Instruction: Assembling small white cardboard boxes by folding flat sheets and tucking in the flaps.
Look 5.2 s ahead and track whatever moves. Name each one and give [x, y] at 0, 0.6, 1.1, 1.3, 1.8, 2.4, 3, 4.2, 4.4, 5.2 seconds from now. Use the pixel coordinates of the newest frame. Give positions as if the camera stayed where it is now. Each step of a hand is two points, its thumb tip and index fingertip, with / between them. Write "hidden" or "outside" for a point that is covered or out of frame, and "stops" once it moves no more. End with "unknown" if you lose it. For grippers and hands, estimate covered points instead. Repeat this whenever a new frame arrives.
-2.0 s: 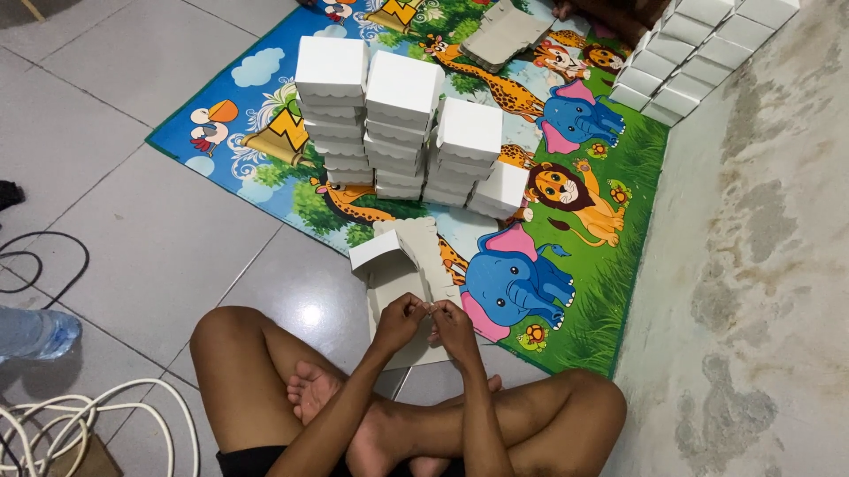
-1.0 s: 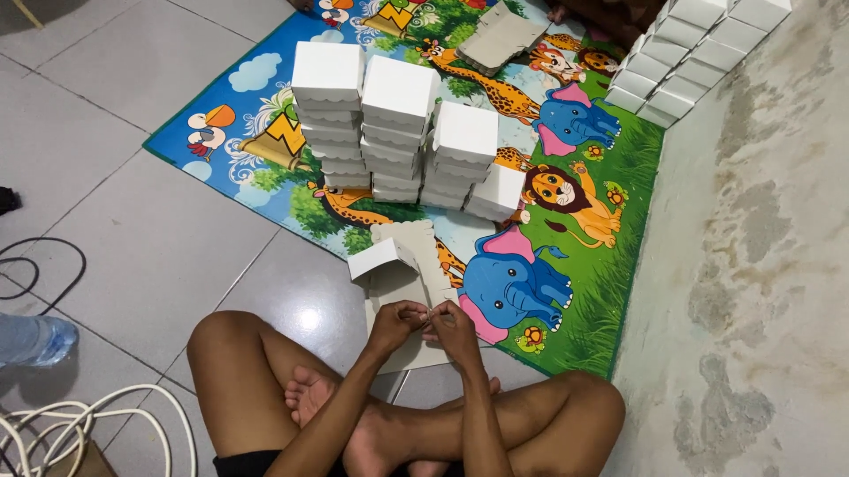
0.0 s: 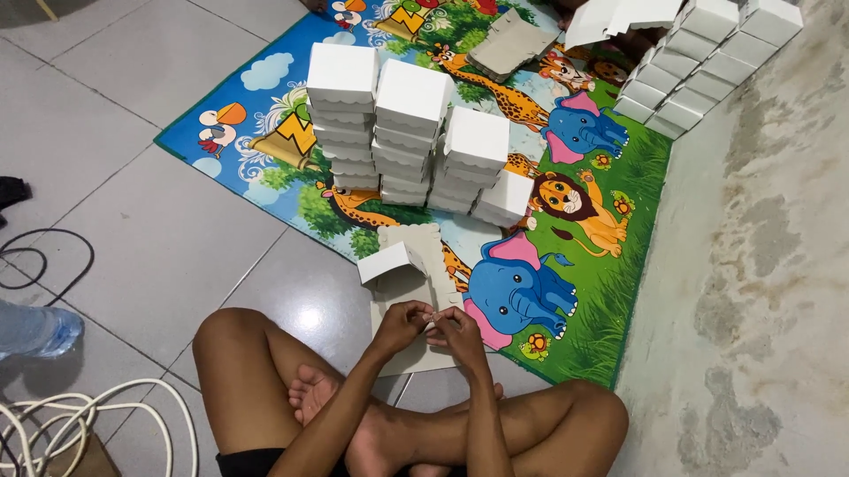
small white cardboard box: [401, 282] [398, 282] [396, 282] [383, 302] [418, 326] [428, 313] [428, 301] [428, 292] stops
left hand: [429, 315]/[434, 310] [427, 321]/[426, 311] [432, 315]/[439, 296] [440, 315]/[446, 313] [393, 292]/[395, 297] [399, 297]/[402, 270] [406, 299]/[399, 287] [404, 292]/[404, 305] stops
right hand: [434, 316]/[433, 320] [424, 322]/[432, 322] [434, 317]/[438, 319] [436, 318]/[438, 313] [433, 326]/[433, 297] [467, 313]/[457, 291] [456, 316]/[450, 296] [448, 307]/[460, 294] [447, 307]/[459, 294] [444, 303]/[449, 309]

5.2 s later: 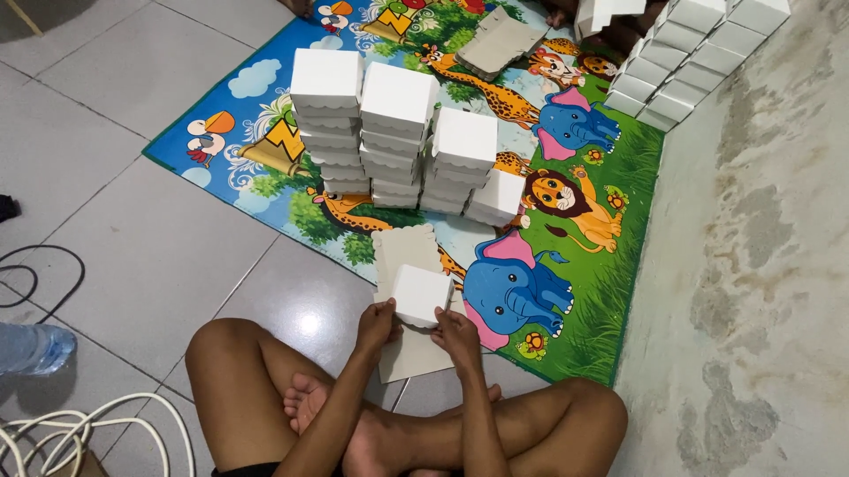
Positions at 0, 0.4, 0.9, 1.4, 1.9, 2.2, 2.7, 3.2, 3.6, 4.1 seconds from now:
small white cardboard box: [422, 295] [422, 293] [419, 292] [417, 295] [428, 290] [507, 232] [511, 187] [505, 185] stops
left hand: [393, 299]/[394, 307] [398, 293]/[394, 304] [399, 297]/[386, 297] [401, 296]/[390, 289] [410, 296]/[400, 289] [397, 308]/[373, 293] [399, 320]/[372, 291] [390, 311]/[377, 289] [388, 312]/[379, 294] [388, 315]/[379, 296]
right hand: [436, 305]/[443, 311] [437, 309]/[441, 316] [429, 311]/[430, 323] [425, 313]/[438, 319] [442, 303]/[458, 298] [532, 247]/[527, 251] [525, 189]/[530, 197] [462, 313]/[472, 298] [475, 227]/[498, 201] [468, 195]/[483, 171]

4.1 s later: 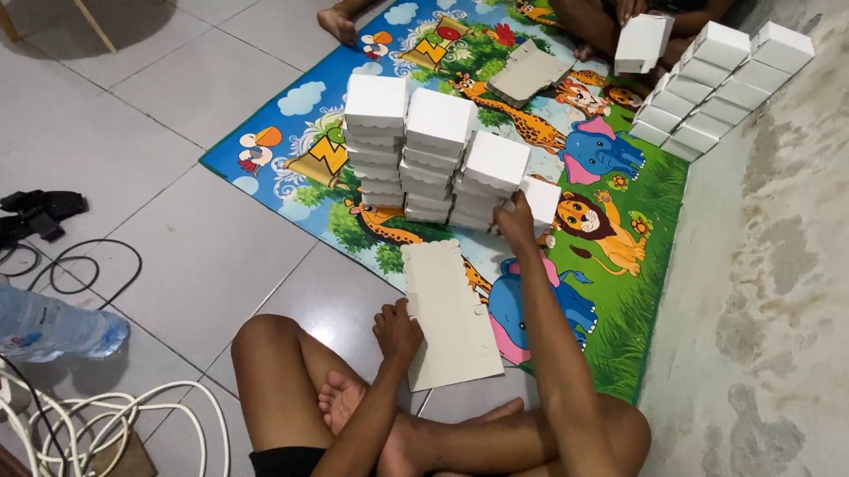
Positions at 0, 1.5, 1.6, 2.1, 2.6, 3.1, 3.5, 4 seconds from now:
white cardboard box sheet: [448, 314] [448, 314] [448, 314] [448, 314] [448, 314] [446, 303] [451, 295] [451, 299]
left hand: [413, 323]/[405, 304] [405, 312]/[405, 298] [404, 311]/[404, 296] [401, 312]/[403, 295] [401, 316]/[403, 298] [412, 308]/[397, 291] [412, 295]/[405, 284] [433, 304]/[424, 296]
right hand: [496, 211]/[510, 190] [472, 325]/[480, 310] [471, 336]/[484, 322] [431, 367]/[410, 330] [649, 469]/[628, 426] [505, 319]/[508, 304] [486, 328]/[493, 321] [480, 341]/[490, 326]

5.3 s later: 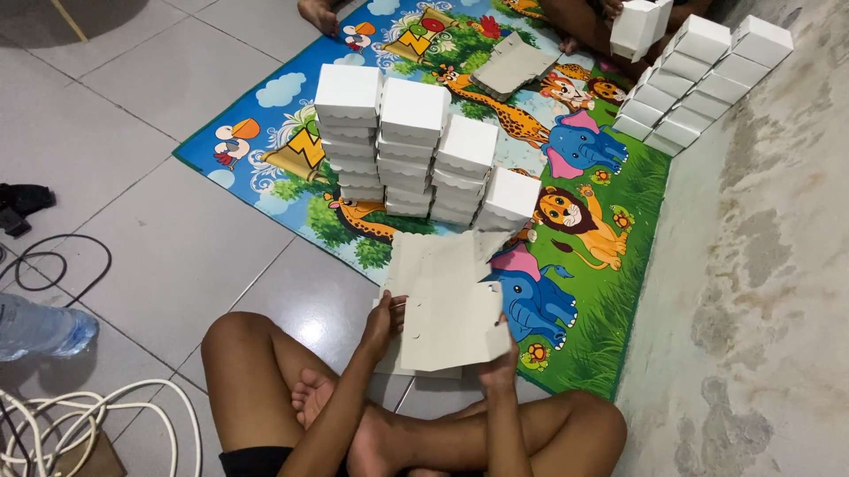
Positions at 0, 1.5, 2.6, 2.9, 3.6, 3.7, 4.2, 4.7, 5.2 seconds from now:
white cardboard box sheet: [450, 301] [458, 308] [452, 320] [465, 323] [423, 312] [425, 311] [407, 297] [410, 289] [418, 285]
left hand: [388, 291]/[409, 300] [394, 337]/[378, 333] [381, 341]/[363, 321] [409, 328]/[399, 294] [401, 313]/[406, 300] [387, 307]/[394, 300] [361, 305]/[352, 302] [368, 290]/[380, 291] [429, 343]/[400, 293]
right hand: [506, 320]/[494, 312] [541, 343]/[533, 326] [545, 368]/[537, 352] [493, 322]/[488, 310] [474, 312]/[469, 306] [475, 313]/[470, 306] [439, 332]/[445, 329] [426, 345]/[430, 330] [440, 325]/[442, 325]

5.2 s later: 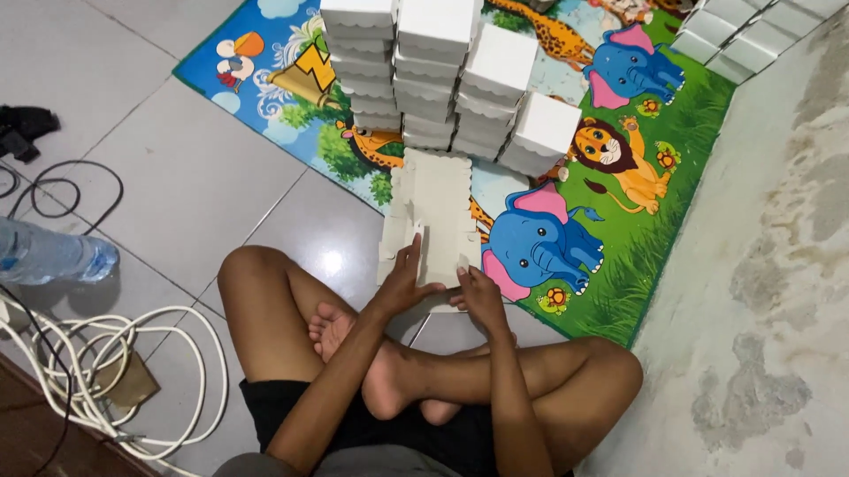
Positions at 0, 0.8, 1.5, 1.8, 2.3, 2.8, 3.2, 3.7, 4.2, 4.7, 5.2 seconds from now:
white cardboard box sheet: [436, 225] [432, 220] [432, 221] [433, 218] [434, 221] [454, 220] [455, 223] [447, 225] [437, 223] stops
left hand: [445, 286]/[417, 233] [444, 273]/[421, 231] [437, 273]/[446, 265] [433, 268]/[442, 264] [427, 270]/[436, 266] [441, 275]/[440, 264] [431, 268]/[436, 266] [440, 280]/[446, 276] [438, 279]/[441, 271] stops
right hand: [458, 268]/[459, 268] [445, 275]/[446, 263] [450, 278]/[451, 258] [467, 265]/[465, 276] [469, 265]/[470, 271] [444, 276]/[448, 282] [456, 271]/[454, 277] [453, 279]/[451, 282] [445, 281]/[450, 288] [444, 272]/[448, 282] [445, 275]/[446, 281]

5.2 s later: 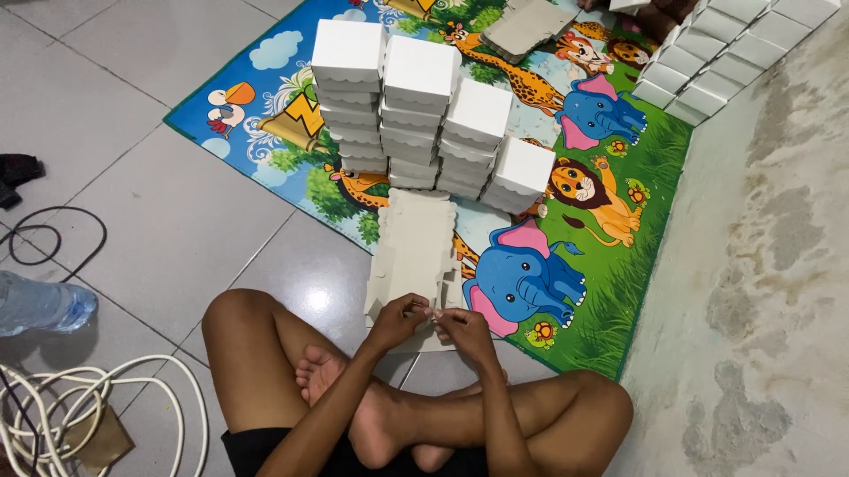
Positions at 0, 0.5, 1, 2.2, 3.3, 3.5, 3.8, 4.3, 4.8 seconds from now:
white cardboard box sheet: [421, 258] [426, 259] [427, 260] [404, 262] [386, 292] [389, 294] [401, 305] stops
left hand: [427, 311]/[429, 306] [431, 319]/[434, 305] [428, 315]/[433, 307] [431, 318]/[432, 320] [421, 292]/[427, 284] [413, 289]/[416, 282] [428, 297]/[432, 289] [430, 305]/[438, 297] [432, 307]/[435, 293]
right hand: [434, 312]/[435, 318] [436, 313]/[437, 314] [438, 313]/[436, 315] [427, 326]/[433, 294] [423, 316]/[423, 302] [443, 302]/[442, 300] [442, 301]/[439, 307] [449, 302]/[446, 312] [450, 300]/[443, 304]

